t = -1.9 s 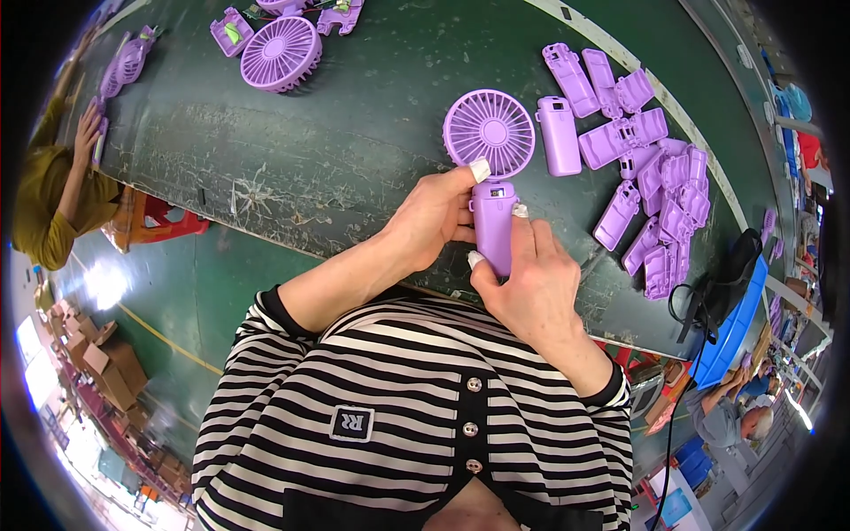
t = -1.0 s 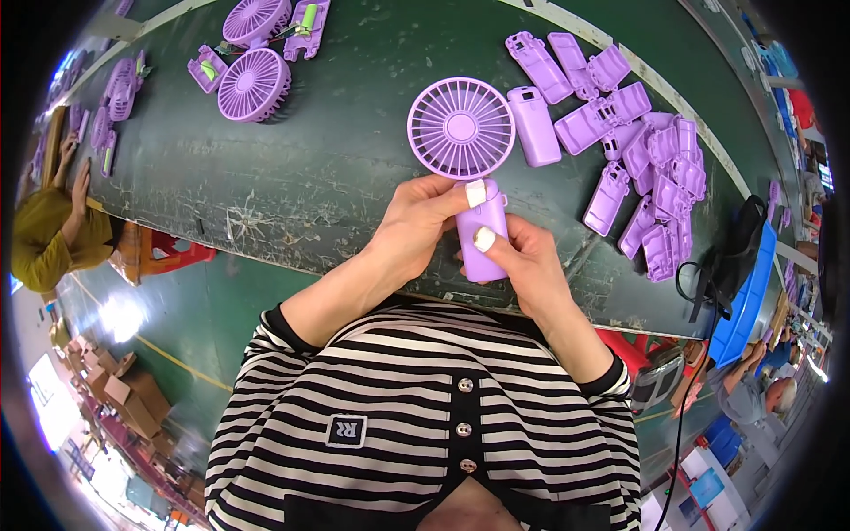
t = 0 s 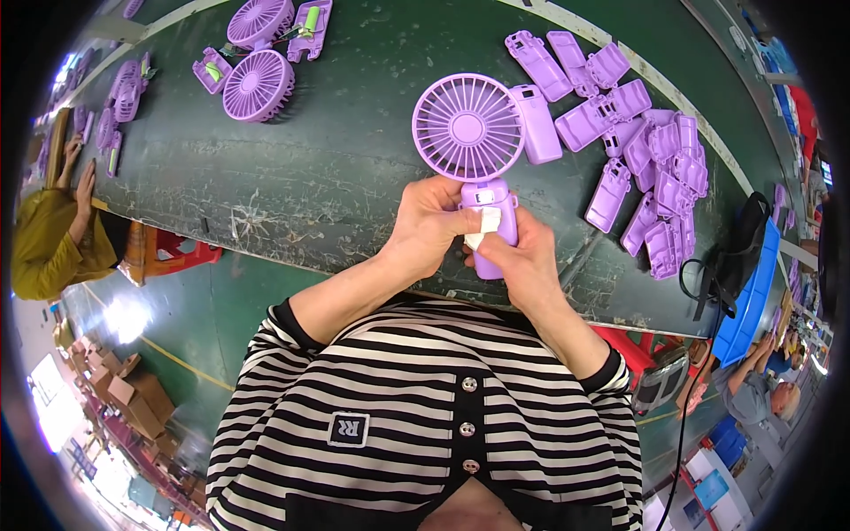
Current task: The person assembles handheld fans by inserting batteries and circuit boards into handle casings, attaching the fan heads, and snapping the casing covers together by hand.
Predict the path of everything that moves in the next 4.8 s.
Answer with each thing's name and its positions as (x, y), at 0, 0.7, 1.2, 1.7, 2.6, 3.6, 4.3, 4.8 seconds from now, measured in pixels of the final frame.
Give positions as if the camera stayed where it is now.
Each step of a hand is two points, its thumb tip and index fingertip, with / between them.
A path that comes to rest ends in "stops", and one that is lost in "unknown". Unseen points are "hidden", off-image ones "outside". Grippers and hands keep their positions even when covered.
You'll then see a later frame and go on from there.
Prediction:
purple handheld fan: (475, 166) (444, 24) outside stops
purple fan head with wired casing: hidden outside outside outside (479, 171) (508, 179) (483, 177) (541, 63)
left hand: (487, 212)/(496, 190) (478, 20)/(467, 25) outside outside (410, 189)/(422, 156) (411, 251)/(418, 211) (369, 120)/(417, 118) (444, 40)/(456, 31)
right hand: (474, 235)/(477, 216) (470, 204)/(462, 183) (465, 208)/(460, 189) (460, 215)/(460, 198) (546, 184)/(551, 163) (455, 196)/(533, 127) (415, 205)/(471, 112) (464, 199)/(533, 132)

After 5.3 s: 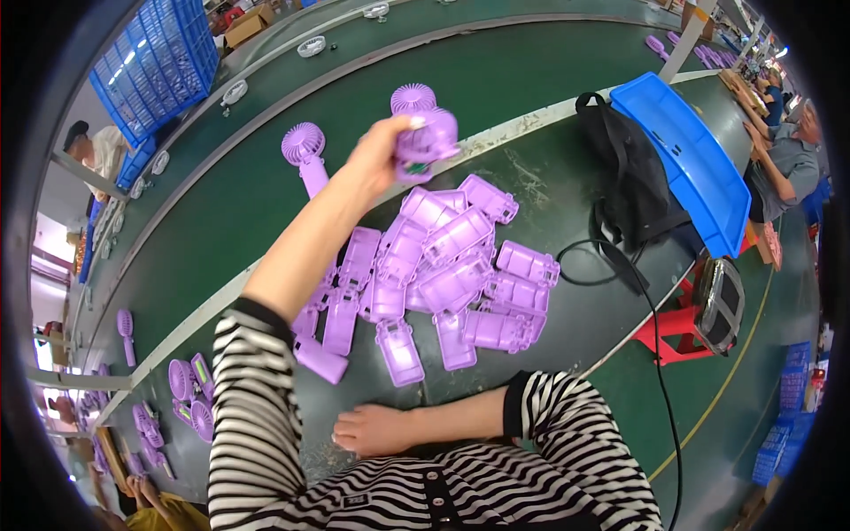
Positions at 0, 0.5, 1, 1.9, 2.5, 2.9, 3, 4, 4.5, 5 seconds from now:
purple fan head with wired casing: (426, 142) (489, 83) stops
purple fan head with wired casing: (201, 419) (201, 419) (201, 419) (200, 375) (208, 315) (239, 214) stops
purple fan head with wired casing: (183, 378) (183, 378) (183, 378) (183, 378) (167, 317) (189, 225) (178, 237) (181, 336) stops
purple fan head with battery handle: (146, 428) (146, 428) (146, 428) (146, 428) (146, 428) (146, 428) (146, 428) (164, 404) (189, 398) (306, 444)
left hand: (418, 120)/(424, 118) (403, 97)/(394, 108) (147, 384)/(143, 381) (229, 360)/(196, 355) (215, 310)/(178, 306) (259, 177)/(238, 183) (241, 198)/(228, 198) (188, 415)/(156, 397) (220, 395)/(185, 381) (317, 442)/(336, 418)
right hand: (358, 447)/(347, 438) (350, 439)/(339, 429) (345, 437)/(338, 429) (360, 414)/(348, 412) (362, 419)/(347, 417) (366, 419)/(354, 418) (368, 417)/(355, 418) (366, 404)/(361, 402) (357, 407)/(346, 402) (346, 428)/(348, 397)

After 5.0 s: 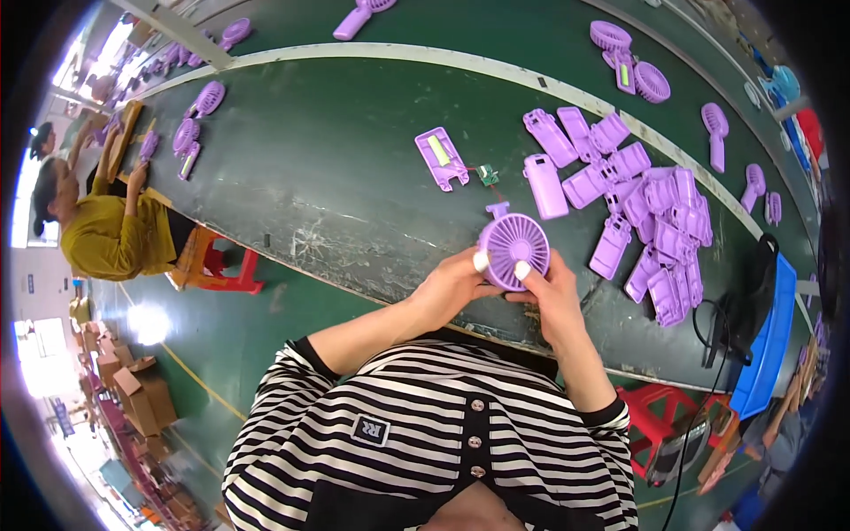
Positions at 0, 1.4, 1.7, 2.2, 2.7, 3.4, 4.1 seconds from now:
purple fan head with battery handle: (511, 250) (605, 183) (610, 183) (599, 184) (591, 181) (579, 173) (577, 187)
left hand: (484, 255)/(505, 250) (471, 211)/(504, 191) (486, 223)/(483, 203) (513, 247)/(526, 206) (535, 212)/(538, 202) (539, 216)/(541, 204) (504, 246)/(504, 208)
right hand: (519, 266)/(526, 243) (630, 173)/(626, 164) (632, 173)/(628, 167) (625, 172)/(617, 163) (608, 162)/(600, 157) (597, 155)/(594, 152) (591, 175)/(588, 163)

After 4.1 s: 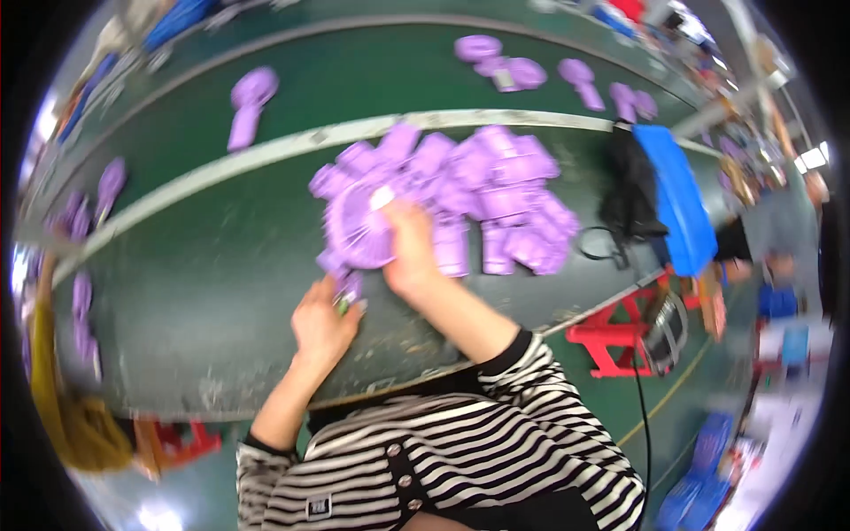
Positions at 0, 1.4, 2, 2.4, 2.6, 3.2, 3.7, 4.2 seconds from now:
purple fan head with battery handle: (361, 230) (358, 277) (313, 278) (336, 282) (337, 280) (338, 281) (322, 284) (325, 289)
left hand: (355, 304)/(335, 273) (365, 311)/(366, 307) (313, 289)/(329, 291) (338, 306)/(348, 308) (339, 304)/(351, 306) (347, 306)/(357, 300) (322, 299)/(342, 295) (319, 299)/(341, 300)
right hand: (381, 201)/(376, 190) (346, 246)/(344, 235) (364, 333)/(358, 318) (350, 327)/(330, 320) (350, 325)/(332, 316) (357, 312)/(345, 307) (358, 325)/(356, 320) (357, 312)/(350, 303)

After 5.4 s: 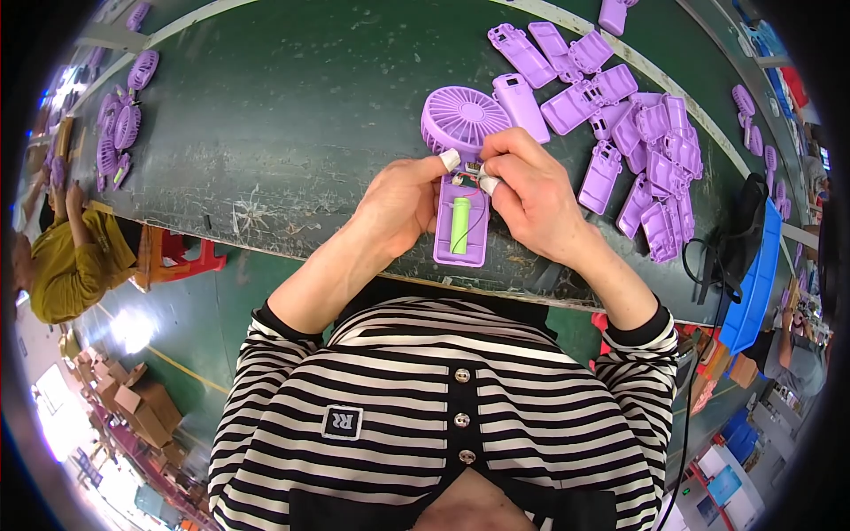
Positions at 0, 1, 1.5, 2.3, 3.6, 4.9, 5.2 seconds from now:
purple fan head with battery handle: (465, 154) (464, 170) (465, 174) (448, 139) (446, 165) stops
purple handle cover: (521, 106) (521, 106) (521, 106) (521, 106) (521, 154) (462, 221) (464, 224)
left hand: (445, 152)/(467, 164) (466, 202)/(472, 200) (463, 203)/(468, 204) (463, 181)/(466, 165) (456, 191)/(464, 189) (446, 164)/(467, 183) (461, 177)/(469, 184)
right hand: (496, 182)/(492, 171) (486, 219)/(482, 203) (487, 218)/(482, 208) (473, 197)/(484, 163) (518, 181)/(543, 143) (466, 248)/(478, 204) (459, 251)/(481, 202)

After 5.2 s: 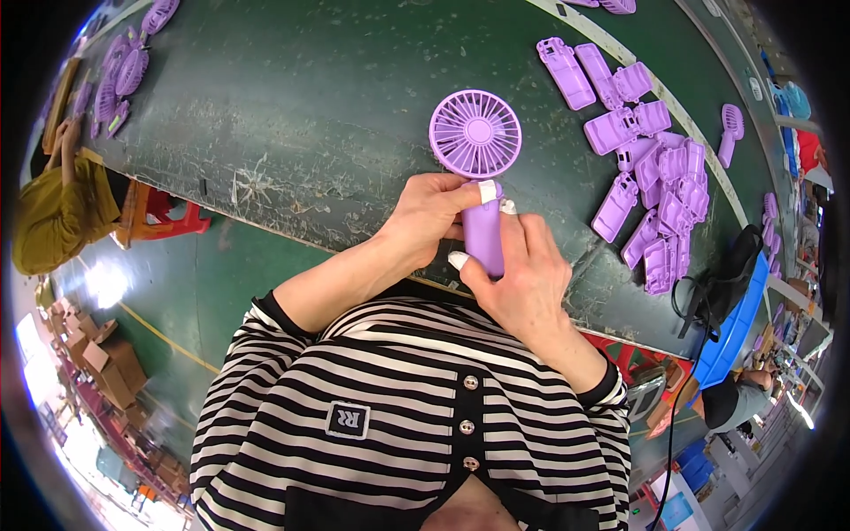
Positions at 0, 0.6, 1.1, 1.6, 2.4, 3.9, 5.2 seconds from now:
purple fan head with battery handle: (478, 162) (487, 162) (489, 165) (459, 67) outside outside hidden
purple handle cover: (483, 231) (489, 235) (490, 234) (441, 139) outside outside hidden
purple fan head with wired casing: hidden hidden hidden outside outside (486, 74) (633, 214)
left hand: (488, 183)/(491, 190) (491, 193)/(497, 190) (501, 211)/(504, 196) (464, 100)/(470, 89) outside (398, 179)/(389, 168) (499, 170)/(503, 189)
right hand: (474, 257)/(506, 212) (481, 239)/(474, 228) (476, 242)/(477, 227) (476, 207)/(465, 192) (465, 212)/(471, 193) (481, 76)/(536, 33) (616, 209)/(633, 168)

